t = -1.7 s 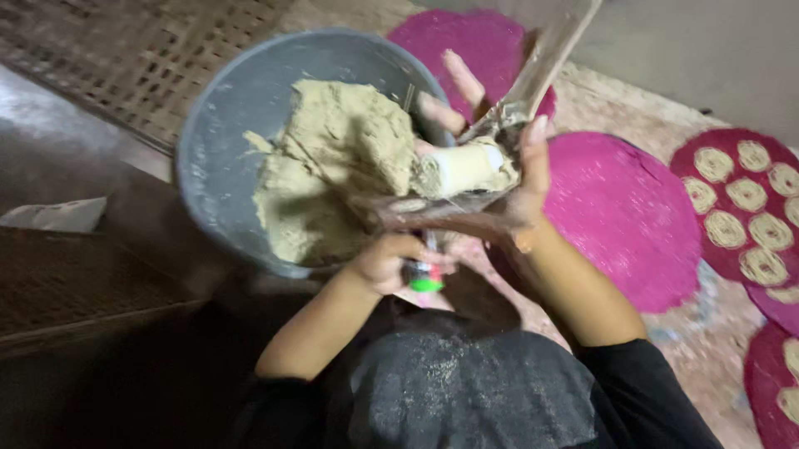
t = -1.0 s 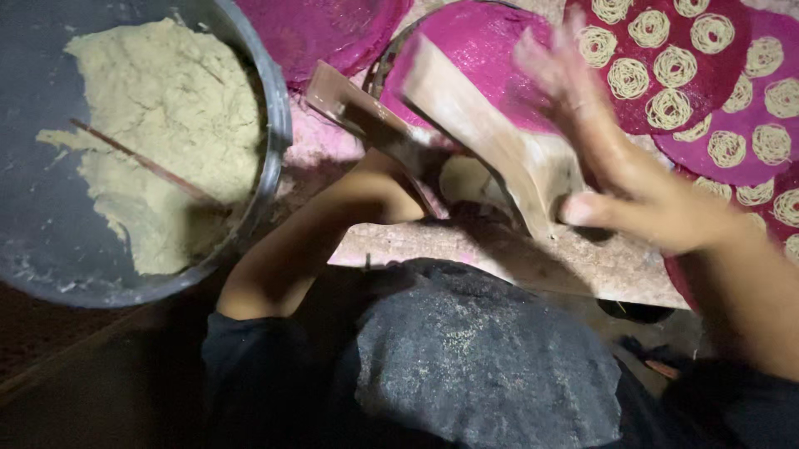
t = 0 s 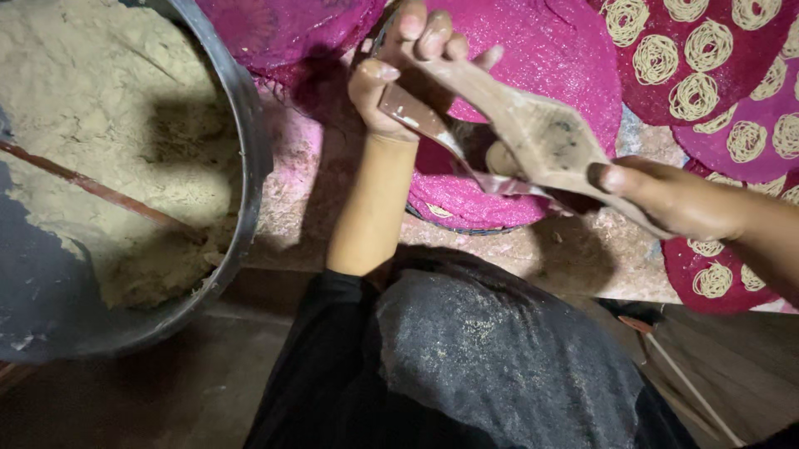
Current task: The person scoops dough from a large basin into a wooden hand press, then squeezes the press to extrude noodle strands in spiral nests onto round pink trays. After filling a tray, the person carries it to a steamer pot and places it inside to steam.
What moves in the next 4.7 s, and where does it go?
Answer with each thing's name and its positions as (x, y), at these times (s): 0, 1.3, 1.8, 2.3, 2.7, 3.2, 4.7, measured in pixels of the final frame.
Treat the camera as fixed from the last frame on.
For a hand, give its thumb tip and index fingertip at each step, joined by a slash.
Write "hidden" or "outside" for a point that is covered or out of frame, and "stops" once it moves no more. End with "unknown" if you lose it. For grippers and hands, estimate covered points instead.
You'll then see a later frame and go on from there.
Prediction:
wooden noodle hand press: (531, 147) (532, 123) (544, 114) (478, 75) (480, 53) (485, 41) (498, 4)
left hand: (383, 74)/(405, 39) (425, 81)/(461, 105) (417, 114)/(418, 62) outside outside outside outside
right hand: (601, 181)/(578, 196) (602, 161)/(568, 173) (611, 154)/(577, 178) (547, 107)/(532, 126) (541, 87)/(535, 109) (547, 71)/(536, 94) (553, 18)/(551, 57)

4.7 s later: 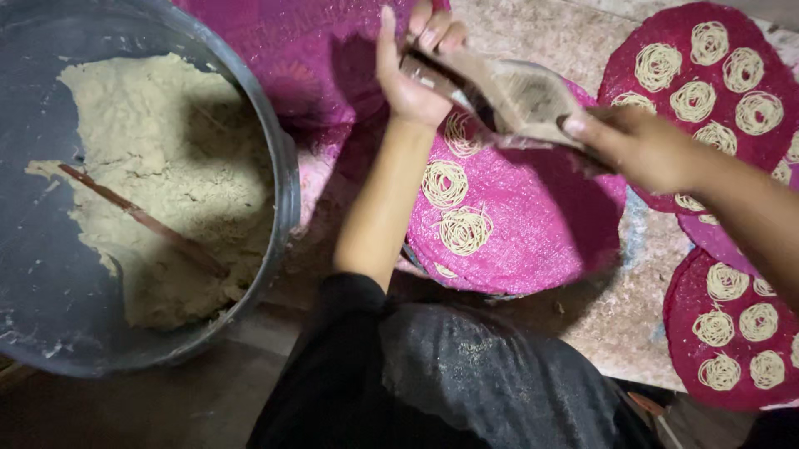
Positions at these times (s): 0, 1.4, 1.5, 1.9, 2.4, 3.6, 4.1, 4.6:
wooden noodle hand press: (514, 105) (564, 46) (574, 51) (571, 96) (578, 80) (617, 57) (523, 129) (534, 140)
left hand: (374, 2)/(408, 30) (450, 106)/(458, 84) (437, 82)/(441, 64) outside outside/(495, 0) (510, 40)/(512, 19) (408, 33)/(446, 66) (424, 38)/(457, 70)
right hand: (564, 121)/(563, 149) (614, 87)/(582, 104) (629, 93)/(592, 113) (619, 119)/(598, 158) (616, 101)/(619, 116) (654, 93)/(629, 128) (568, 151)/(567, 167) (583, 157)/(578, 178)

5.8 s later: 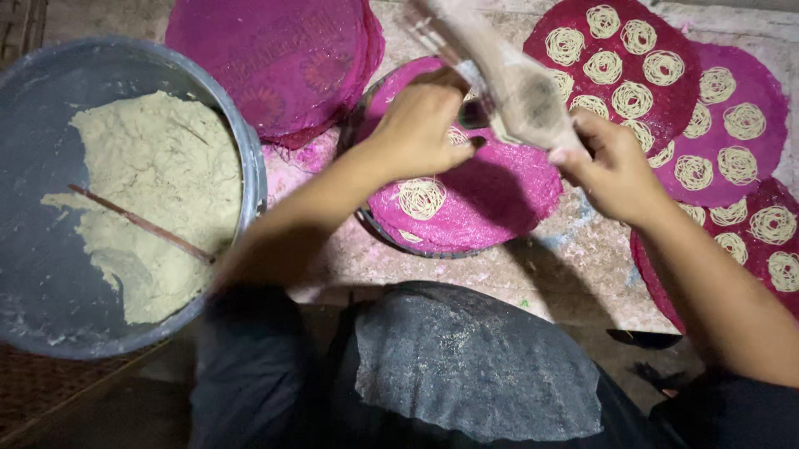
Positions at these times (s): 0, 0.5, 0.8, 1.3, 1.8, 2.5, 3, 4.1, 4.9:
wooden noodle hand press: (522, 100) (268, 337) (147, 278) (131, 253) (96, 258) (114, 261) (119, 258) (20, 264) (60, 254)
flat wooden dough spatula: (142, 224) (142, 224) (142, 224) (142, 224) (142, 224) (142, 224) (142, 224) (181, 221) (95, 239)
left hand: (470, 144)/(472, 105) (359, 305)/(369, 302) (92, 278)/(119, 275) (187, 310)/(183, 311) (154, 300)/(150, 281) (169, 298)/(175, 285) (176, 294)/(173, 278) (77, 279)/(51, 273) (124, 265)/(27, 227)
right hand: (547, 159)/(551, 151) (369, 287)/(378, 252) (287, 265)/(280, 228) (383, 184)/(347, 173) (436, 224)/(422, 201) (432, 218)/(420, 205) (381, 219)/(383, 211) (247, 216)/(242, 209) (190, 185)/(186, 178)

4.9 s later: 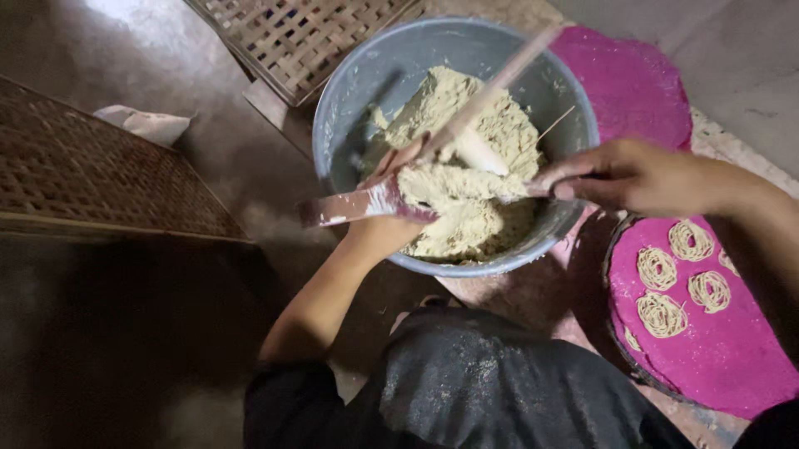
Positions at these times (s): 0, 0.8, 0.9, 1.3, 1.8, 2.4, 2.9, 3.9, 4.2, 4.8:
wooden noodle hand press: (418, 168) (377, 121) (371, 110) (382, 118) (415, 180) (389, 167) (362, 137) (358, 105) (355, 103) (376, 116)
flat wooden dough spatula: (499, 188) (446, 202) (441, 202) (451, 183) (567, 191) (477, 199) (481, 159) (448, 157) (464, 142) (482, 150)
left hand: (439, 204)/(426, 140) (406, 148)/(370, 94) (403, 144)/(365, 83) (403, 146)/(364, 83) (427, 223)/(418, 168) (406, 205)/(389, 125) (387, 178)/(372, 126) (390, 149)/(364, 103) (366, 163)/(357, 131) (387, 194)/(394, 172)
right hand: (563, 194)/(539, 182) (479, 229)/(459, 183) (490, 225)/(469, 186) (497, 210)/(475, 178) (471, 229)/(469, 207) (529, 224)/(514, 204) (543, 199)/(502, 148) (481, 201)/(460, 167) (510, 193)/(485, 155) (505, 172)/(487, 140)

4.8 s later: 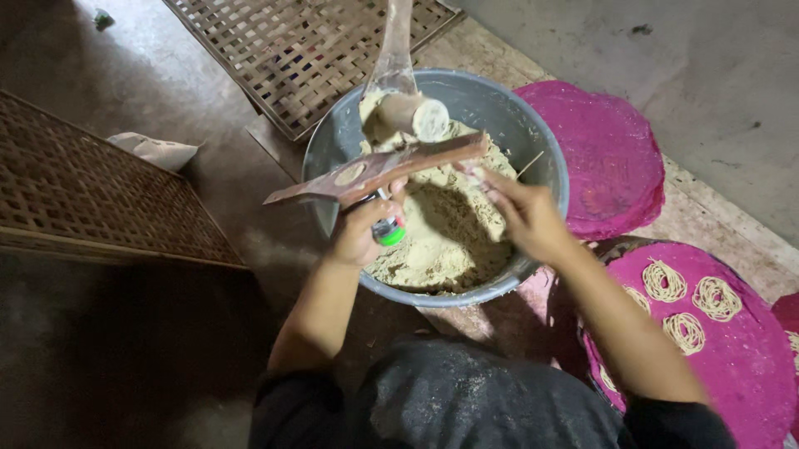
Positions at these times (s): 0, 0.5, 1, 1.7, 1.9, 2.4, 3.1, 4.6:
wooden noodle hand press: (387, 143) (419, 144) (410, 198) (416, 209) (372, 184) (388, 170) (471, 213) outside
flat wooden dough spatula: (472, 172) (451, 189) (469, 213) (436, 231) (458, 206) (451, 211) hidden (367, 250)
round tray with pink mesh: (689, 343) (689, 343) (689, 343) (689, 343) (689, 343) (689, 343) (689, 343) (610, 322)
left hand: (392, 207)/(399, 190) (427, 202)/(432, 186) (415, 220)/(396, 170) (420, 242)/(416, 193) (395, 212)/(378, 172) (403, 199)/(391, 157) (440, 264)/(452, 245) (508, 333)/(498, 290)
right hand: (493, 195)/(478, 167) (455, 201)/(453, 172) (496, 226)/(481, 217) (466, 250)/(459, 232) (499, 232)/(476, 206) (466, 236)/(451, 207) (512, 182)/(508, 122) outside

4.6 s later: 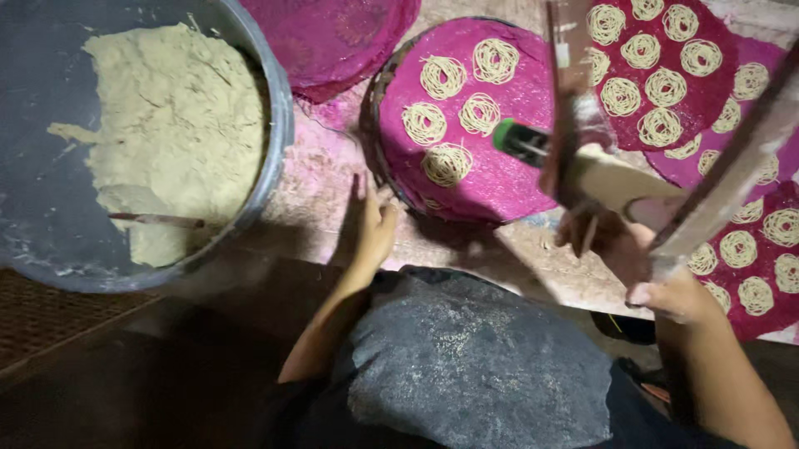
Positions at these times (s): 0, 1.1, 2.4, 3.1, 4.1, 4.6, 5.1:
wooden noodle hand press: (618, 181) (213, 204) (545, 194) (526, 164) (523, 149) (567, 153) (578, 159)
round tray with pink mesh: (472, 121) (496, 123) stops
left hand: (400, 193)/(367, 160) (84, 197)/(28, 148) (427, 127)/(458, 57) (402, 91)/(426, 81) (448, 138)/(466, 153) (422, 145)/(427, 112) (472, 59)/(507, 61)
right hand: (632, 300)/(588, 210) (311, 263)/(281, 181) (627, 220)/(621, 251) (582, 192)/(571, 223) (580, 177)/(563, 187) (627, 187)/(583, 211) (624, 192)/(612, 219)

